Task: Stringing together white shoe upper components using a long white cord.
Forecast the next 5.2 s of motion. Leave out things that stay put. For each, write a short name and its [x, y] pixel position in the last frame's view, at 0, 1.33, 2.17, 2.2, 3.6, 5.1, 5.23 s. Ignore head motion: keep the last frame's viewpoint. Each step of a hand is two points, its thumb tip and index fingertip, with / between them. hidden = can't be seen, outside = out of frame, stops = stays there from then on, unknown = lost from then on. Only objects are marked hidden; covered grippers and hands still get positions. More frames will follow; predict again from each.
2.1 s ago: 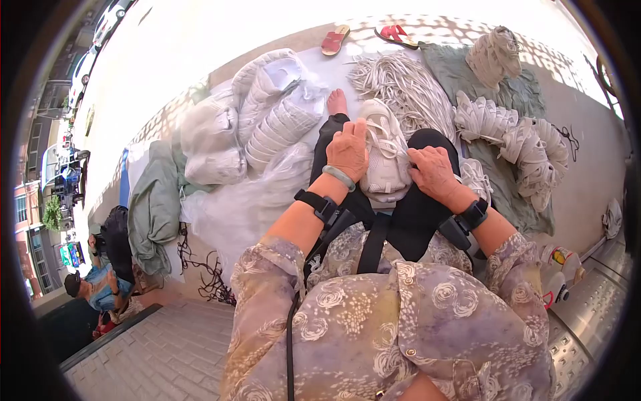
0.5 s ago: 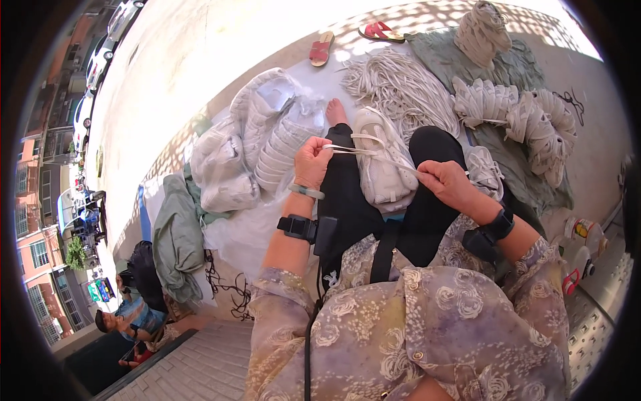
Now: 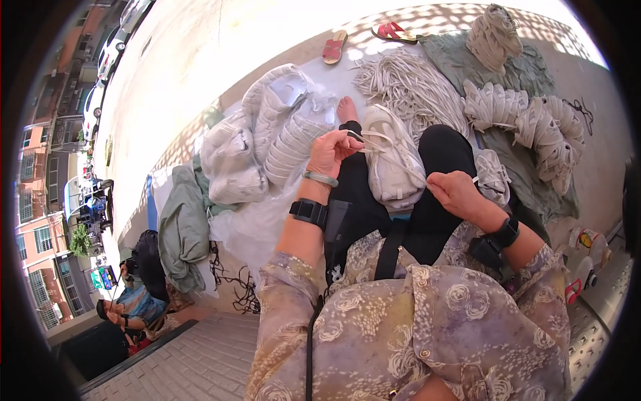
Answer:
white shoe upper stack: [394, 158] [394, 158] [389, 158] [388, 157] [386, 146] [388, 154] [385, 156]
long white cord: [393, 160] [422, 191] [401, 176] [401, 175] [417, 138] [401, 138] [394, 171]
left hand: [342, 132]/[347, 138] [372, 150]/[371, 148] [376, 149]/[370, 142] [376, 147]/[369, 141] [481, 180]/[479, 156] [374, 117]/[367, 109] [373, 134]/[356, 118]
right hand: [430, 186]/[432, 186] [498, 277]/[491, 264] [397, 152]/[395, 131] [394, 154]/[392, 130] [441, 176]/[435, 161] [400, 163]/[395, 150] [394, 164]/[391, 143]

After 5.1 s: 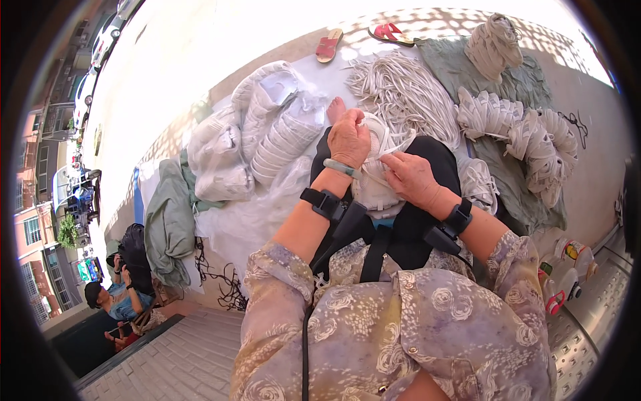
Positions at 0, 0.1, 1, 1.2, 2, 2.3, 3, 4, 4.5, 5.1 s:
long white cord: [391, 148] [382, 180] [388, 184] [390, 186] stops
left hand: [365, 125]/[358, 116] [363, 142]/[346, 124] [369, 160]/[368, 144] [374, 157]/[374, 146] [372, 154]/[370, 149] [373, 153]/[371, 148] [373, 153]/[371, 149] [374, 153]/[371, 148] [376, 153]/[356, 125] [384, 161]/[356, 121]
right hand: [388, 174]/[384, 160] [382, 173]/[380, 152] [388, 152]/[385, 148] [387, 149]/[384, 147] [386, 153]/[388, 150] [390, 150]/[388, 150] [394, 149]/[387, 149] [386, 152]/[382, 152] [392, 152]/[392, 151] [388, 176]/[395, 152]

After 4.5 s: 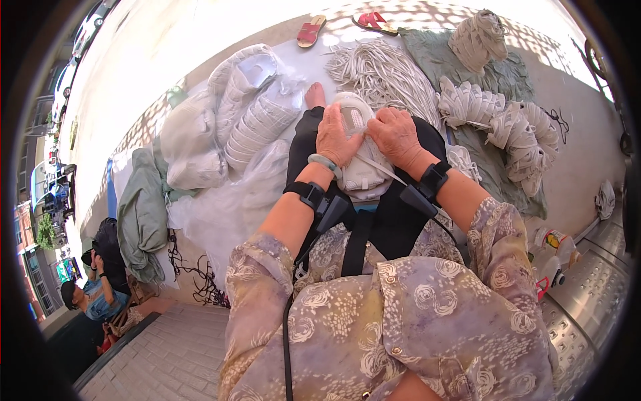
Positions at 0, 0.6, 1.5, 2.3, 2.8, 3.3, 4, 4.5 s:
long white cord: [377, 165] [376, 166] [380, 170] [385, 182] [344, 147] [279, 182] [268, 175] [298, 193]
left hand: [358, 133]/[337, 104] [366, 141]/[337, 100] [365, 143]/[348, 103] [366, 138]/[363, 135] [313, 173]/[307, 176] [158, 260]/[163, 262] [95, 261]/[107, 270] [156, 311]/[161, 316]
right hand: [375, 131]/[375, 130] [370, 156]/[378, 132] [381, 143]/[378, 140] [378, 137]/[370, 138] [373, 148]/[368, 131] [370, 143]/[368, 135] [371, 111]/[372, 110] [375, 117]/[372, 123]

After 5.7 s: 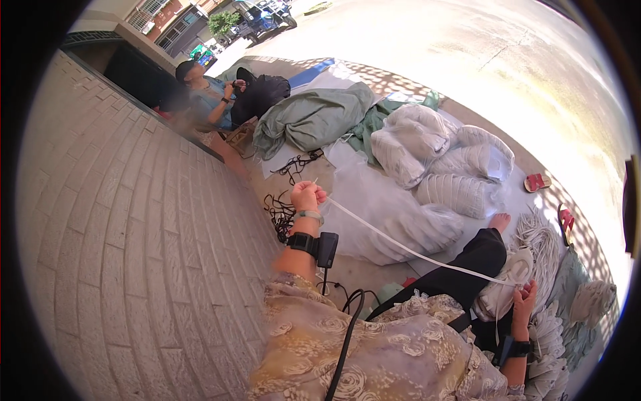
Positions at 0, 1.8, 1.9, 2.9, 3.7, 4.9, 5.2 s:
long white cord: [416, 254] [496, 277] [501, 279] [523, 293] [544, 346] [500, 287] [502, 284]
left hand: [313, 182]/[312, 182] [516, 247]/[514, 251] [519, 257]/[518, 260] [526, 290]/[522, 283] [496, 336]/[492, 335] [487, 332]/[482, 330] [487, 331]/[486, 332]

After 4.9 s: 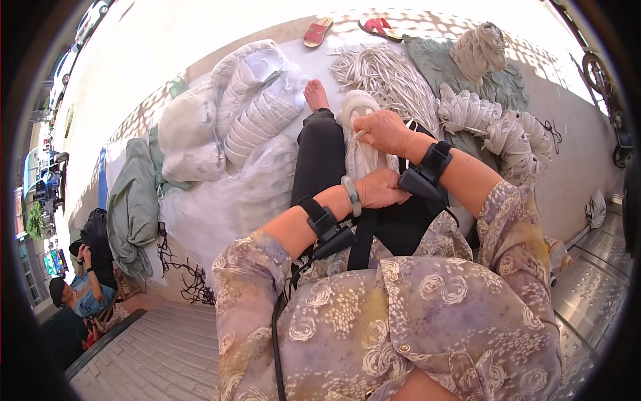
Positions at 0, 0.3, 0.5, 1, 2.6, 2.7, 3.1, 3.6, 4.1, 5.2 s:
long white cord: [365, 152] [363, 148] [360, 148] [374, 146] [376, 156] [375, 156] [369, 137] [378, 140] [413, 161] [382, 155]
left hand: [404, 198]/[398, 202] [403, 196]/[403, 199] [404, 198]/[413, 190] [413, 195]/[404, 201] [431, 216]/[417, 215] [431, 216]/[418, 215] [437, 178]/[432, 176] [439, 192]/[429, 190] [417, 215]/[394, 211] [421, 233]/[424, 223]
right hand: [363, 137]/[359, 133] [363, 132]/[359, 131] [354, 128]/[352, 127] [364, 123]/[369, 114] [387, 172]/[386, 150] [386, 171]/[386, 150] [383, 170]/[383, 154] [387, 157]/[385, 146] [347, 19]/[344, 13] [363, 158]/[362, 151]

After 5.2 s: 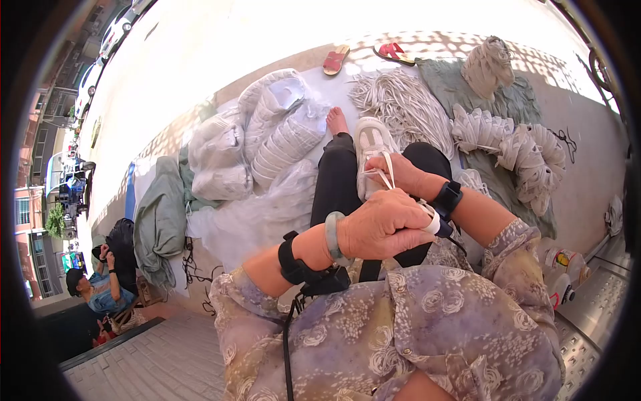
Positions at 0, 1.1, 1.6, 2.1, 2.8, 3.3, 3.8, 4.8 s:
long white cord: [390, 174] [422, 166] [354, 163] [348, 175] [398, 160] [400, 163] [385, 163] [380, 162]
left hand: [421, 241]/[423, 233] [368, 165]/[367, 158] [312, 178]/[325, 162] [245, 234]/[245, 229] [355, 169]/[356, 167] [364, 188]/[363, 187] [362, 186]/[361, 184] [271, 205]/[271, 205]
right hand: [376, 179]/[375, 173] [475, 184]/[482, 186] [397, 166]/[399, 154] [419, 168]/[421, 167] [429, 165]/[435, 167] [440, 174]/[440, 174] [414, 196]/[413, 194] [511, 167]/[513, 169]

